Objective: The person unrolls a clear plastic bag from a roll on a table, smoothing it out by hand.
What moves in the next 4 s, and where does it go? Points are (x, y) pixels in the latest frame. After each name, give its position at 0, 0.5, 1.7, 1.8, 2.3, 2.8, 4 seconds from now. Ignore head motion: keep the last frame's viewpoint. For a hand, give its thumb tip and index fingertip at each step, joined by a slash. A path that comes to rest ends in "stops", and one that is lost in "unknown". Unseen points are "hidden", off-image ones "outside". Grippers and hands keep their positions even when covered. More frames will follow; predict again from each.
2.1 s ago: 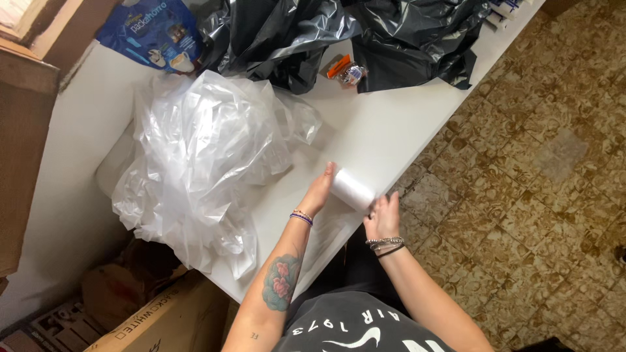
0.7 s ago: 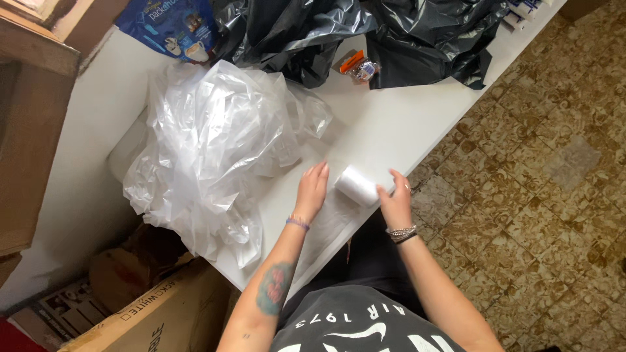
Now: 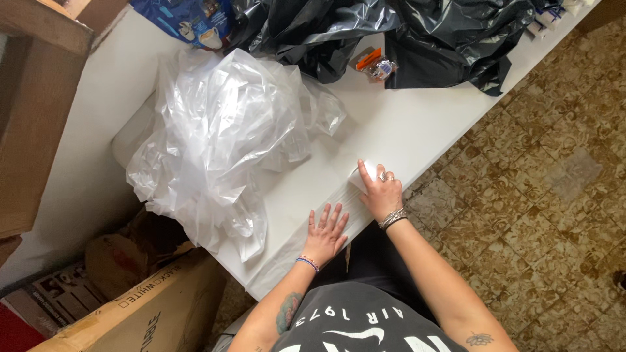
roll of clear plastic bags: (366, 180) (362, 183) (401, 141) (416, 128) (411, 136) (396, 152) (371, 178)
left hand: (347, 237)/(349, 213) (338, 255)/(338, 230) (355, 242)/(355, 218) (362, 245)/(363, 220) (354, 247)/(355, 224) (354, 244)/(353, 219) (350, 239)/(349, 217)
right hand: (364, 194)/(358, 160) (356, 188)/(368, 166) (398, 155)/(412, 126) (412, 144)/(428, 112) (403, 140)/(425, 114) (386, 164)/(401, 136) (362, 190)/(382, 163)

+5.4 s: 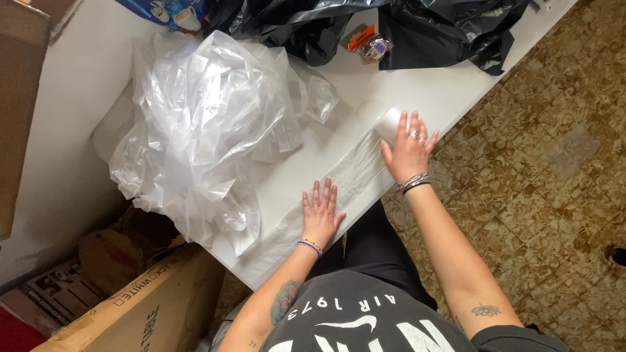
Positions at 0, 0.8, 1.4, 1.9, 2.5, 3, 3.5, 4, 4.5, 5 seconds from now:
roll of clear plastic bags: (393, 128) (370, 153) (360, 167) (360, 174) (360, 171) (353, 172) (355, 168) (367, 157) (369, 153) (355, 172)
left hand: (346, 213)/(335, 186) (348, 214)/(336, 186) (343, 211)/(330, 189) (346, 140)/(347, 137) (341, 139)/(347, 139) (324, 167)/(329, 160) (339, 181)/(334, 146) (345, 196)/(340, 171) (352, 193)/(348, 168) (345, 202)/(339, 177)
right hand: (383, 142)/(404, 113) (363, 168)/(376, 135) (361, 177)/(381, 155) (401, 184)/(393, 189) (405, 174)/(386, 173) (376, 188)/(374, 186) (398, 167)/(356, 178) (407, 154)/(368, 159) (393, 160)/(372, 165) (357, 197)/(373, 195)

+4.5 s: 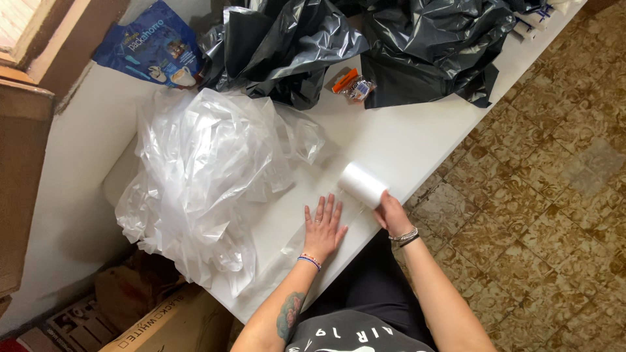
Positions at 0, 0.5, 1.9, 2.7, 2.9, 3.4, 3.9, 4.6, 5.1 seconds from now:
roll of clear plastic bags: (363, 185) (348, 206) (423, 128) (432, 124) (433, 121) (433, 121) (434, 119) (416, 139) (407, 150)
left hand: (347, 227)/(342, 202) (340, 236)/(332, 211) (285, 264)/(281, 241) (409, 167)/(435, 143) (407, 166)/(435, 136) (412, 153)/(447, 124) (417, 142)/(444, 124) (361, 224)/(358, 199) (357, 232)/(353, 206)
right hand: (387, 192)/(368, 197) (351, 232)/(368, 229) (437, 152)/(439, 139) (440, 155)/(445, 144) (459, 157)/(449, 144) (444, 160)/(441, 137) (477, 123)/(445, 134) (418, 164)/(425, 165) (415, 179)/(424, 170)

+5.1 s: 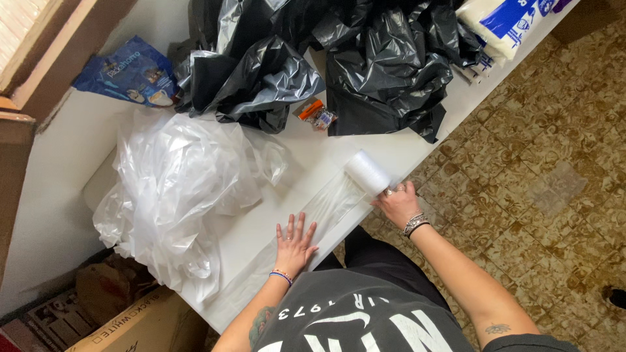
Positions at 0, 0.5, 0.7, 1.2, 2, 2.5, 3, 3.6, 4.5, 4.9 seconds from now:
roll of clear plastic bags: (368, 174) (371, 173) (367, 170) (385, 156) (383, 156) (372, 157) (364, 165) (350, 175) (345, 181) (353, 169)
left hand: (319, 247)/(317, 222) (307, 255)/(302, 233) (291, 264)/(287, 241) (290, 265)/(282, 242) (295, 268)/(290, 246) (287, 276)/(279, 254) (283, 281)/(276, 260) (274, 295)/(266, 274) (273, 282)/(273, 264) (279, 285)/(276, 261)
right hand: (373, 201)/(381, 193) (368, 209)/(371, 198) (375, 206)/(375, 199) (407, 187)/(402, 178) (386, 173)/(400, 149) (366, 186)/(368, 152) (360, 181)/(377, 153) (344, 200)/(348, 174) (342, 195)/(356, 160) (349, 182)/(363, 153)

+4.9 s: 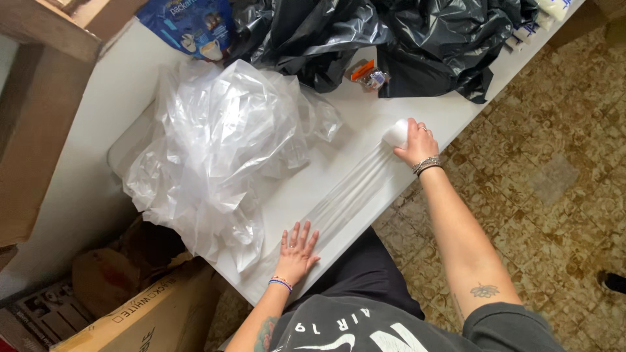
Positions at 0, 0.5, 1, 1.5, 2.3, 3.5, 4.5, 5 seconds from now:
roll of clear plastic bags: (399, 137) (397, 139) (398, 138) (396, 137) (390, 144) (384, 151) (400, 140) (399, 138)
left hand: (321, 257)/(319, 231) (351, 207)/(361, 193) (392, 185)/(386, 154) (363, 204)/(360, 178) (337, 229)/(335, 207) (319, 258)/(316, 232) (339, 254)/(337, 228) (359, 200)/(367, 187)
right hand: (395, 150)/(410, 121) (390, 152)/(409, 118) (393, 152)/(407, 118) (392, 152)/(407, 118) (385, 162)/(399, 127) (376, 163)/(392, 136) (399, 156)/(408, 124) (394, 154)/(409, 120)

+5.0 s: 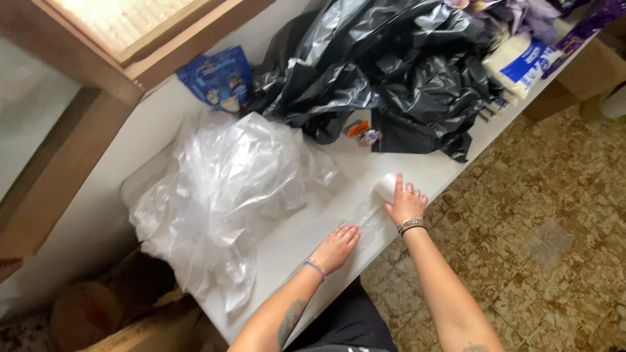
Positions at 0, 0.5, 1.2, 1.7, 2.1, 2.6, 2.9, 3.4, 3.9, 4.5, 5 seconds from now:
roll of clear plastic bags: (390, 190) (388, 189) (385, 194) (381, 205) (388, 201) (390, 201) (389, 199) (380, 203) (368, 215) (359, 224) (349, 233)
left hand: (351, 246)/(359, 233) (380, 232)/(374, 206) (350, 250)/(348, 225) (335, 268)/(337, 244) (334, 268)/(335, 245) (333, 270)/(334, 247) (333, 270)/(334, 246) (338, 282)/(342, 258) (334, 293)/(337, 268) (320, 312)/(324, 286) (320, 312)/(324, 286)
right hand: (385, 204)/(399, 174) (384, 203)/(398, 174) (379, 211)/(389, 181) (371, 230)/(364, 203) (406, 216)/(366, 190) (405, 201)/(376, 189) (393, 219)/(398, 177) (377, 216)/(390, 194) (356, 222)/(378, 204) (352, 235)/(369, 209) (341, 246)/(357, 217)

